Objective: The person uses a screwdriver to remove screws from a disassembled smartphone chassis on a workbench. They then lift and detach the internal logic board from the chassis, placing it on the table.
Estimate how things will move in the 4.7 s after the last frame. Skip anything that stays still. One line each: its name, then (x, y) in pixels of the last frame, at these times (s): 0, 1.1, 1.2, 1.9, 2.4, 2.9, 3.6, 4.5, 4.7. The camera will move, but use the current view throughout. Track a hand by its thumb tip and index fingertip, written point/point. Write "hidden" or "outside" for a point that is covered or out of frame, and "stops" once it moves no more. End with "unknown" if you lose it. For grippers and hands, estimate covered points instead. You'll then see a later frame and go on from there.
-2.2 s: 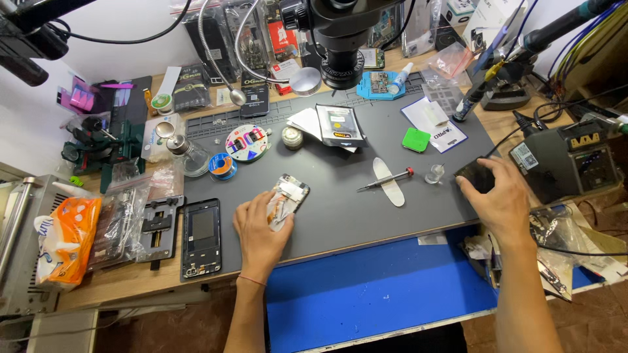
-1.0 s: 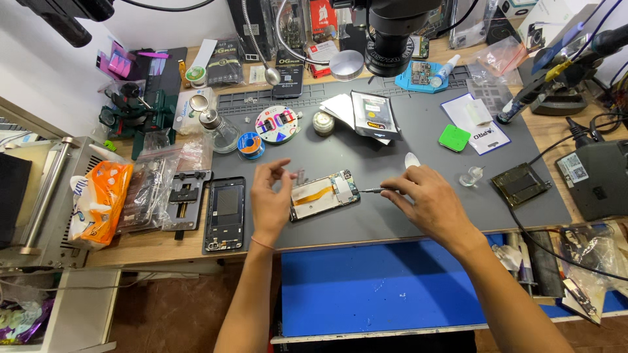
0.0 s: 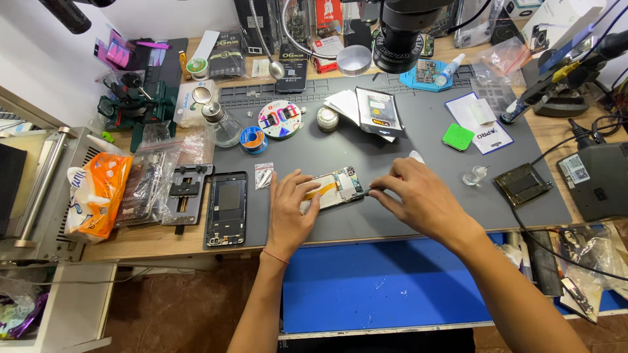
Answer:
precision screwdriver with red cap: (373, 193) (342, 200) (341, 200) hidden hidden (369, 186) (369, 187) hidden hidden
left hand: (318, 195)/(319, 186) (338, 206)/(337, 201) (340, 205)/(338, 200) (338, 207)/(334, 203) (343, 202)/(338, 203) stops
right hand: (375, 190)/(377, 187) (348, 191)/(357, 187) (347, 193)/(345, 184) (351, 192)/(342, 179) (353, 187)/(353, 180) (371, 176)/(376, 175) (370, 180)/(375, 178) (368, 186)/(369, 179) (366, 183)/(366, 176)

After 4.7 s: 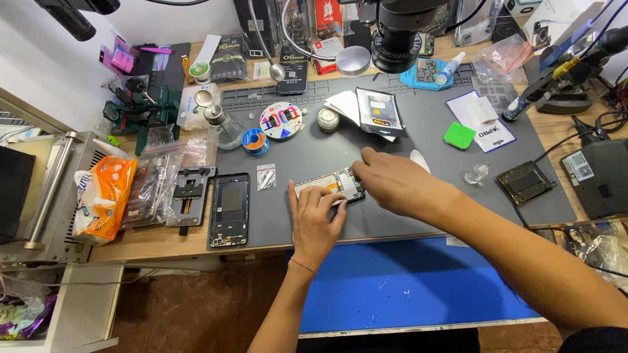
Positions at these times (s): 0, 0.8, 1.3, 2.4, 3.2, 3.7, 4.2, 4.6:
precision screwdriver with red cap: hidden (368, 188) (375, 176) (392, 177) (390, 179) (390, 181) (392, 183) (391, 187)
left hand: (342, 202)/(341, 198) (339, 202)/(341, 197) (348, 203)/(343, 191) (335, 193)/(337, 188) (338, 201)/(350, 188) (340, 200)/(344, 186) (345, 204)/(352, 189) (294, 169)/(292, 167)
right hand: (368, 183)/(368, 175) (369, 184)/(380, 177) (373, 172)/(373, 167) (401, 176)/(397, 175) (399, 179)/(395, 178) (397, 180)/(395, 179) (395, 182)/(394, 180) (393, 185)/(392, 183)

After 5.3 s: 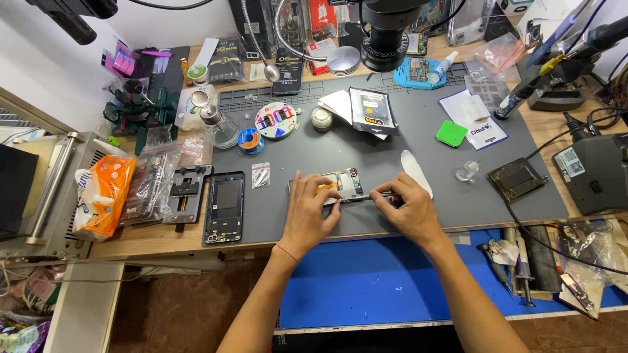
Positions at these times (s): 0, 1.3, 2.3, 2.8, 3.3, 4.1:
precision screwdriver with red cap: (369, 197) (364, 189) (367, 175) (369, 167) (384, 173) (389, 177)
right hand: (372, 194)/(375, 193) (361, 187)/(367, 186) (349, 196)/(346, 182) (366, 168)/(370, 164) (387, 173)/(388, 170) (387, 177)/(388, 174)

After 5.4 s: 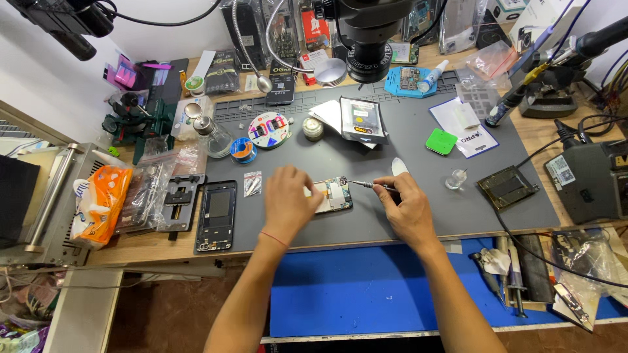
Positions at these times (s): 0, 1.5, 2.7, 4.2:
left hand: (313, 193)/(307, 192) (317, 214)/(307, 180) (298, 192)/(324, 177) (306, 194)/(318, 185)
right hand: (374, 186)/(375, 184) (376, 183)/(377, 181) (355, 188)/(353, 179) (320, 183)/(318, 179)

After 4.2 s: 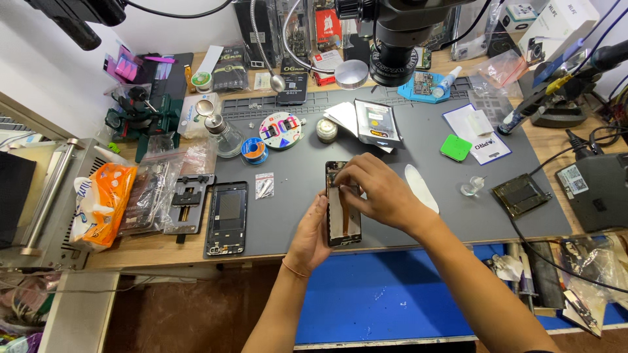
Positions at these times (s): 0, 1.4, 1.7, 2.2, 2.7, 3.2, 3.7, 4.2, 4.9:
smartphone chassis with orange flex cable: (343, 203) (342, 200) (343, 200) (345, 201) (351, 204) (353, 205) (353, 206) (353, 206) (328, 202)
precision screwdriver with red cap: hidden (414, 202) (414, 202) (414, 202) (414, 202) (414, 202) (414, 202) (414, 202) (388, 190)
left hand: (324, 196)/(335, 188) (328, 201)/(333, 187) (328, 201)/(332, 187) (326, 200)/(333, 187) (332, 194)/(339, 186) (338, 184)/(336, 180) (335, 184)/(336, 184) (334, 184)/(335, 182) (312, 195)/(318, 186)
right hand: (342, 185)/(341, 182) (353, 166)/(343, 188) (349, 162)/(341, 184) (359, 153)/(352, 172) (363, 177)/(352, 180) (364, 181)/(358, 184) (365, 182)/(359, 183) (365, 181)/(357, 183) (383, 189)/(385, 179)

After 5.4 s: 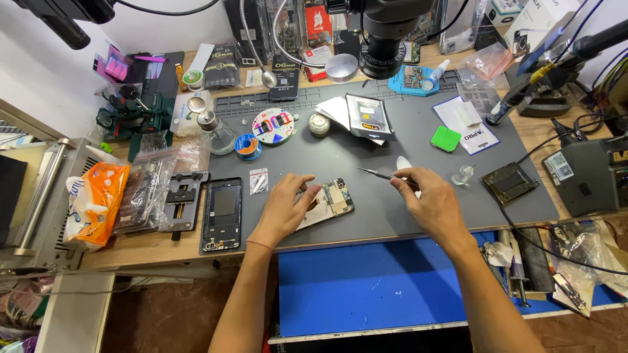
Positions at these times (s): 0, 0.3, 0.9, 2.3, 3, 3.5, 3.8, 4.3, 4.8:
precision screwdriver with red cap: (387, 176) (379, 189) (374, 189) hidden (353, 188) (352, 191) (355, 187) (358, 187) (370, 166)
left hand: (317, 186)/(316, 180) (326, 223)/(317, 179) (325, 221)/(311, 179) (325, 221)/(309, 182) (326, 222)/(311, 184) (262, 193)/(276, 183) (257, 194)/(267, 184) (271, 194)/(273, 184) (332, 199)/(332, 194)
right hand: (391, 180)/(395, 179) (380, 185)/(387, 185) (371, 185)/(377, 185) (353, 192)/(354, 179) (348, 194)/(343, 172) (353, 181)/(353, 165) (354, 184)/(346, 165) (361, 184)/(352, 171) (375, 166)/(373, 162)

